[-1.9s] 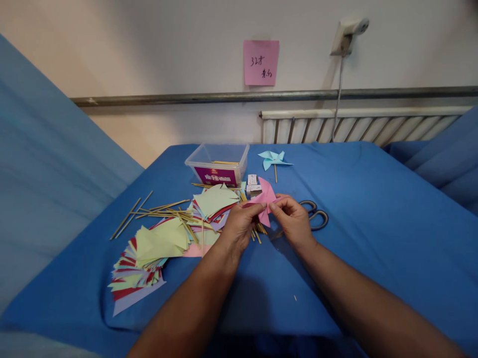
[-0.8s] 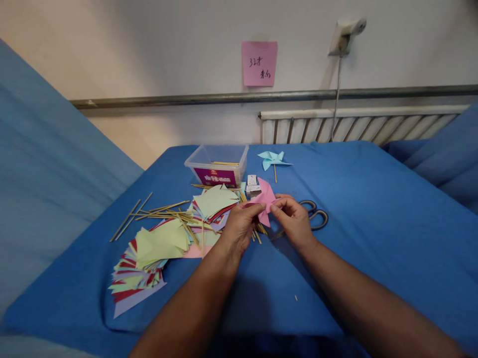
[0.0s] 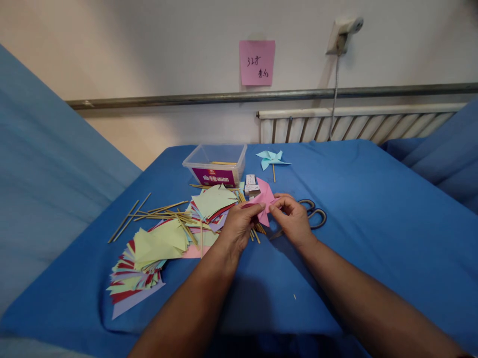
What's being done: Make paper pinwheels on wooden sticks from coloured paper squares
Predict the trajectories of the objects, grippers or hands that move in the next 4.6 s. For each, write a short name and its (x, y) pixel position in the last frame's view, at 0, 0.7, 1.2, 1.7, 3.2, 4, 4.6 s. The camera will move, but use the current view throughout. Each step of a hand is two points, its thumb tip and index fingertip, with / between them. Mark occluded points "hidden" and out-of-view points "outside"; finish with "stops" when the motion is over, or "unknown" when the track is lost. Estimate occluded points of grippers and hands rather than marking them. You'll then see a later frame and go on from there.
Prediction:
pink paper pinwheel: (264, 202) (264, 202) (244, 191) (244, 192) (248, 193) (253, 195) (254, 194)
left hand: (267, 205)/(264, 205) (268, 205)/(265, 206) (244, 194)/(240, 193) (245, 194)/(240, 194) (248, 195)/(244, 195) (254, 197)/(250, 197) (255, 197)/(251, 197)
right hand: (272, 207)/(272, 211) (271, 208)/(271, 211) (279, 196)/(279, 193) (258, 202)/(255, 204) (267, 205)/(270, 213) (270, 212)/(273, 212) (273, 216)/(271, 219)

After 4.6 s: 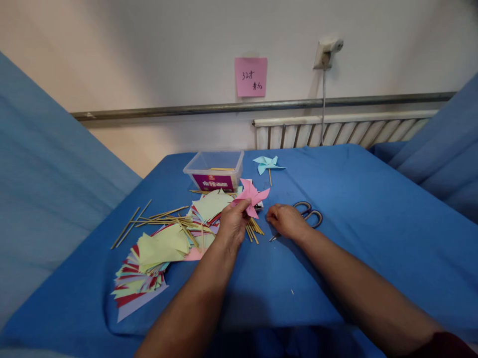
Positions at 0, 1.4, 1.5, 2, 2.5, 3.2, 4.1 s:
pink paper pinwheel: (252, 197) (254, 197) (253, 197) (254, 197) (262, 200) stops
left hand: (253, 199)/(249, 200) (255, 200)/(252, 202) (255, 201)/(252, 202) (255, 200)/(252, 200) (266, 205)/(262, 202) stops
right hand: (271, 217)/(269, 220) (274, 215)/(272, 219) (273, 216)/(271, 218) (275, 207)/(274, 208) (270, 207)/(267, 208) (273, 205)/(271, 207) (272, 209)/(268, 209)

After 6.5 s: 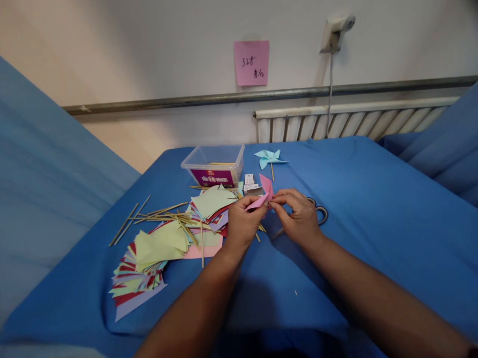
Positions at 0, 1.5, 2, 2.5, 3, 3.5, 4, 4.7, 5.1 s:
left hand: (269, 203)/(267, 203) (270, 205)/(266, 205) (269, 205)/(266, 205) (269, 205)/(265, 205) (268, 205)/(265, 205) (269, 203)/(263, 206) (268, 203)/(261, 207) (275, 207)/(272, 196) (269, 203)/(268, 192)
right hand: (274, 204)/(271, 205) (270, 204)/(270, 205) (269, 204)/(269, 203) (270, 203)/(269, 201) (269, 203)/(268, 205) (269, 202)/(271, 206) (270, 202)/(273, 207) (279, 197)/(276, 197) (268, 205)/(262, 196)

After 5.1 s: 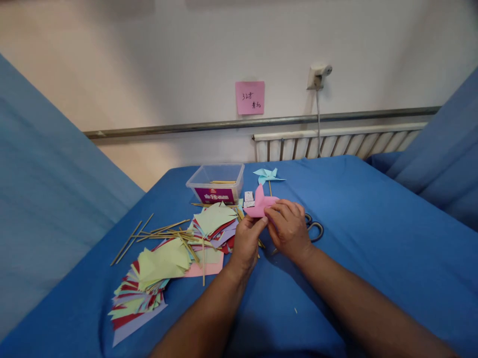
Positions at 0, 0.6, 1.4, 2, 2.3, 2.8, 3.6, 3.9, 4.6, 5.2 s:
pink paper pinwheel: (261, 205) (254, 211) (245, 193) (232, 196) (232, 195) (232, 196) (235, 193) (244, 198) (255, 202) (259, 202)
left hand: (270, 219)/(268, 208) (259, 213)/(259, 215) (247, 196)/(245, 200) (234, 199)/(233, 202) (235, 200)/(234, 202) (234, 200)/(232, 203) (238, 198)/(235, 198) (247, 201)/(245, 202) (257, 207)/(255, 210) (262, 209)/(260, 213)
right hand: (269, 220)/(263, 212) (264, 229)/(258, 216) (271, 217)/(266, 212) (263, 228)/(260, 226) (247, 235)/(252, 230) (254, 228)/(252, 228) (255, 234)/(253, 227) (258, 226)/(257, 225) (265, 215)/(263, 217) (266, 214)/(264, 217)

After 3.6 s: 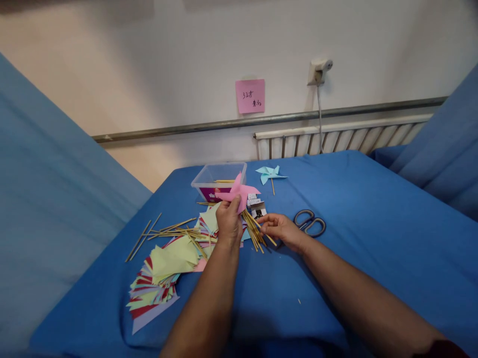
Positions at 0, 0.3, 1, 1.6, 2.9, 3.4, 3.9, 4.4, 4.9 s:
pink paper pinwheel: (238, 192) (247, 196) (258, 199) (261, 200) (256, 203) (254, 202) (253, 202) (261, 199) (260, 200)
wooden stick: (265, 233) (270, 236) (273, 230) (271, 227) (274, 211) (280, 237) (267, 232) (274, 228) (272, 225)
left hand: (241, 196)/(239, 197) (250, 199)/(248, 200) (260, 204)/(258, 208) (265, 206)/(263, 210) (260, 205)/(256, 210) (256, 203)/(252, 211) (258, 204)/(256, 207) (265, 205)/(262, 210) (264, 205)/(262, 207)
right hand: (259, 230)/(257, 224) (261, 223)/(260, 222) (268, 212)/(266, 214) (268, 211)/(267, 214) (276, 204)/(275, 210) (268, 224)/(260, 233) (264, 218)/(268, 199) (266, 213)/(268, 215) (266, 213)/(267, 214)

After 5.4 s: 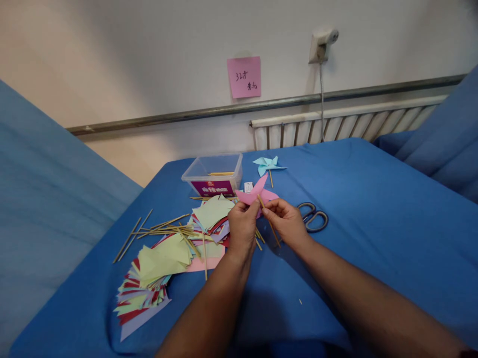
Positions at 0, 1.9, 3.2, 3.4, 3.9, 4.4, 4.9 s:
wooden stick: (270, 222) (279, 253) (269, 220) stops
right hand: (262, 210)/(265, 209) (266, 231)/(253, 241) (266, 207)/(267, 210) (266, 207)/(268, 209) (264, 210)/(268, 209) stops

